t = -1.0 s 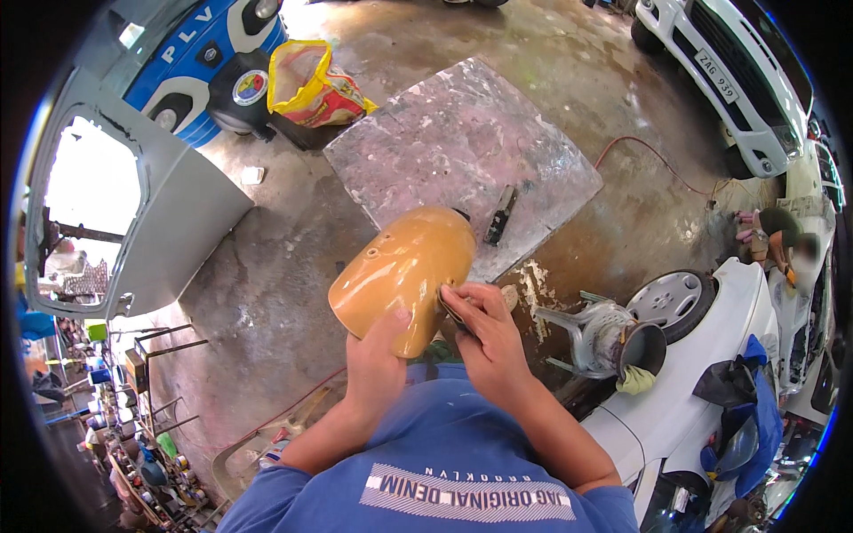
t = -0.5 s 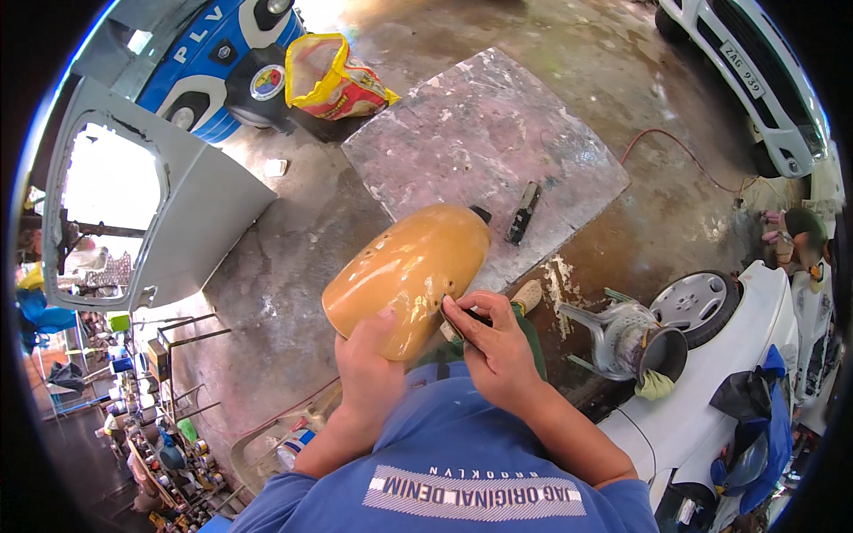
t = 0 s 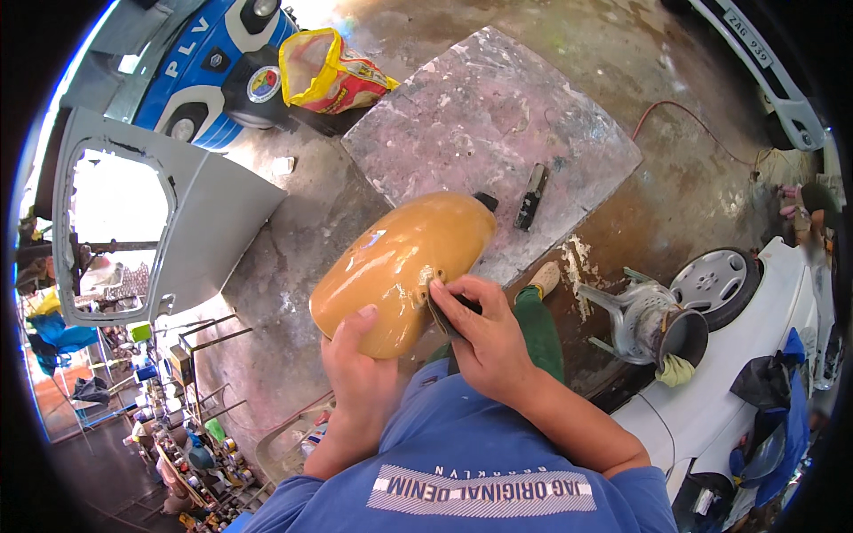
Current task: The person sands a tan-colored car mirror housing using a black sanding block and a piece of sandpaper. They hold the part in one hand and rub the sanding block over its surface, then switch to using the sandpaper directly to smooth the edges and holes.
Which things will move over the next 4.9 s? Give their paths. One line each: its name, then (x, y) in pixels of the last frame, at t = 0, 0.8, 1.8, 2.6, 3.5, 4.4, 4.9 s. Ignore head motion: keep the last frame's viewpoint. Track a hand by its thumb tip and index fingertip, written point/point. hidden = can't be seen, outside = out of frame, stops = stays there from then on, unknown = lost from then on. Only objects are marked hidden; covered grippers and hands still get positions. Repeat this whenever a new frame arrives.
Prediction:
tan curved housing: (403, 270) (401, 267) (402, 256) (418, 249) (453, 237) (475, 221) (482, 223)
black sanding block with sandpaper: (446, 312) (450, 283) (460, 257) hidden (592, 353) hidden hidden
left hand: (363, 313)/(366, 273) (353, 312)/(353, 272) (363, 300)/(362, 267) (372, 276)/(379, 237) (391, 261)/(396, 217) (377, 257)/(376, 223) (385, 283)/(383, 240)
right hand: (457, 331)/(433, 286) (470, 285)/(439, 252) (475, 276)/(455, 241) unknown

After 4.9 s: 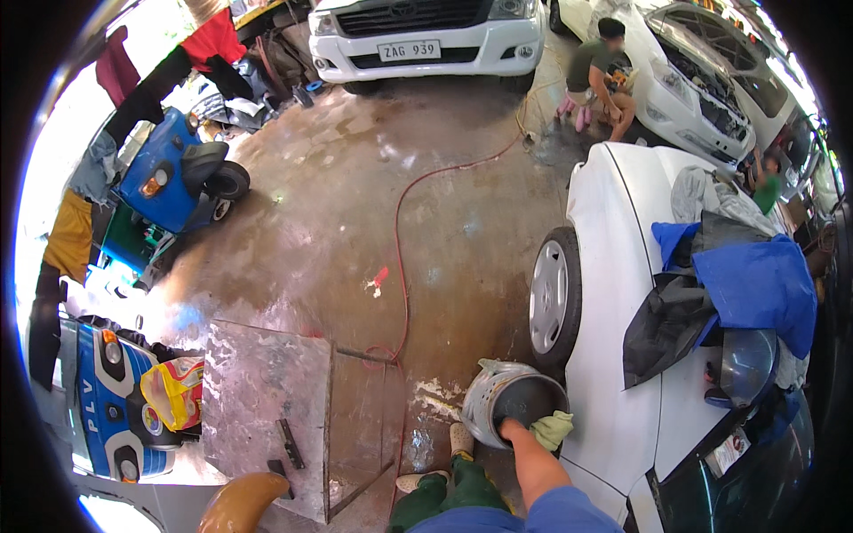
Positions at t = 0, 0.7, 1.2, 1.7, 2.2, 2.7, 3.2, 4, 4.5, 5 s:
tan curved housing: (243, 502) (238, 516) (231, 521) (301, 472) (539, 399) (616, 474) (571, 418) (265, 452) (278, 451) (264, 462)
black sanding block with sandpaper: hidden (515, 410) (387, 469) (367, 477) (579, 445) (609, 521) (600, 463) (236, 440) (245, 436) (244, 447)
left hand: outside outside/(212, 531) outside outside (422, 484)/(425, 461) (508, 437)/(509, 431) (497, 418)/(502, 413) outside outside outside
right hand: (502, 426)/(504, 426) (511, 419)/(518, 406) (349, 460)/(356, 469) (366, 421)/(339, 425) (596, 413)/(574, 398) (636, 485)/(634, 467) (594, 443)/(592, 422) (234, 441)/(243, 443) (244, 439)/(253, 440) (237, 451)/(239, 420)

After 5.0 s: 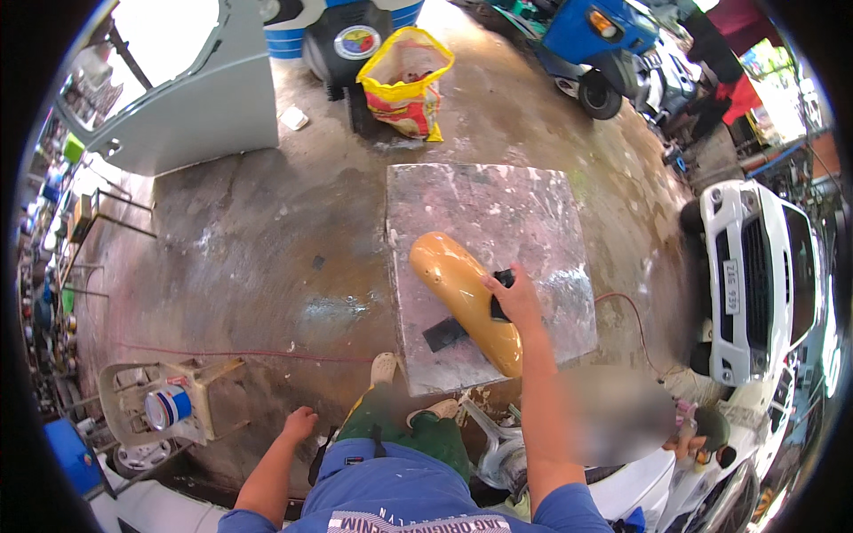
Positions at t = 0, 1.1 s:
tan curved housing: (467, 301) (492, 330)
left hand: (316, 416)/(310, 412) (365, 447)/(374, 437)
right hand: (489, 278)/(517, 267) (338, 515)/(332, 501)

